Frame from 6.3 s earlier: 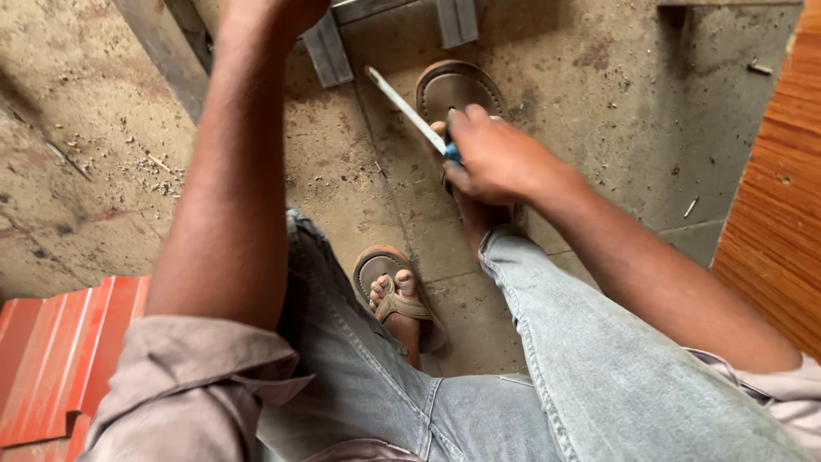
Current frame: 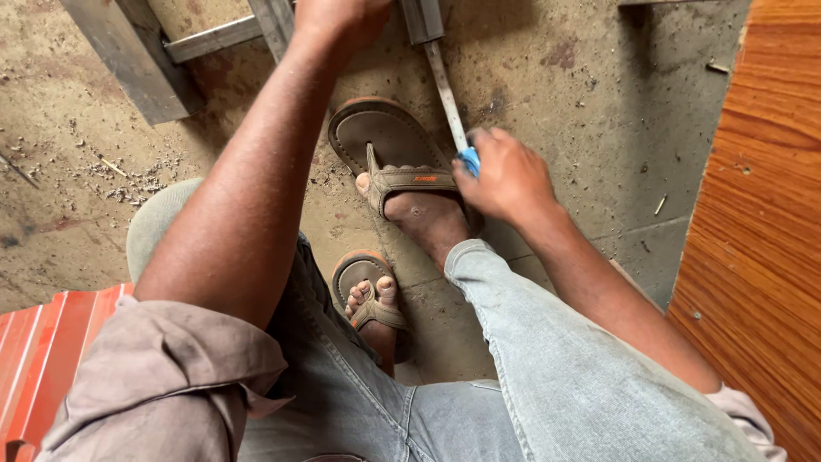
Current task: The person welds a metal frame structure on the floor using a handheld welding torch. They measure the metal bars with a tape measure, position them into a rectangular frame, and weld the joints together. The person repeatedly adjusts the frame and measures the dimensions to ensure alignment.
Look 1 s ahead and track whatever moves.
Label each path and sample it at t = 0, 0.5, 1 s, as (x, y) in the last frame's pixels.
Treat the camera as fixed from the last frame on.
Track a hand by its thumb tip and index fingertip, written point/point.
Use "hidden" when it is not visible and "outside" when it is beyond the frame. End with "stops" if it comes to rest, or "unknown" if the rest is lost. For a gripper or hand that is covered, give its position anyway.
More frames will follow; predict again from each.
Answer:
tape measure: (471, 160) (457, 127) (449, 131)
right hand: (460, 165)/(478, 146) (447, 133)/(467, 114) (437, 136)/(461, 114)

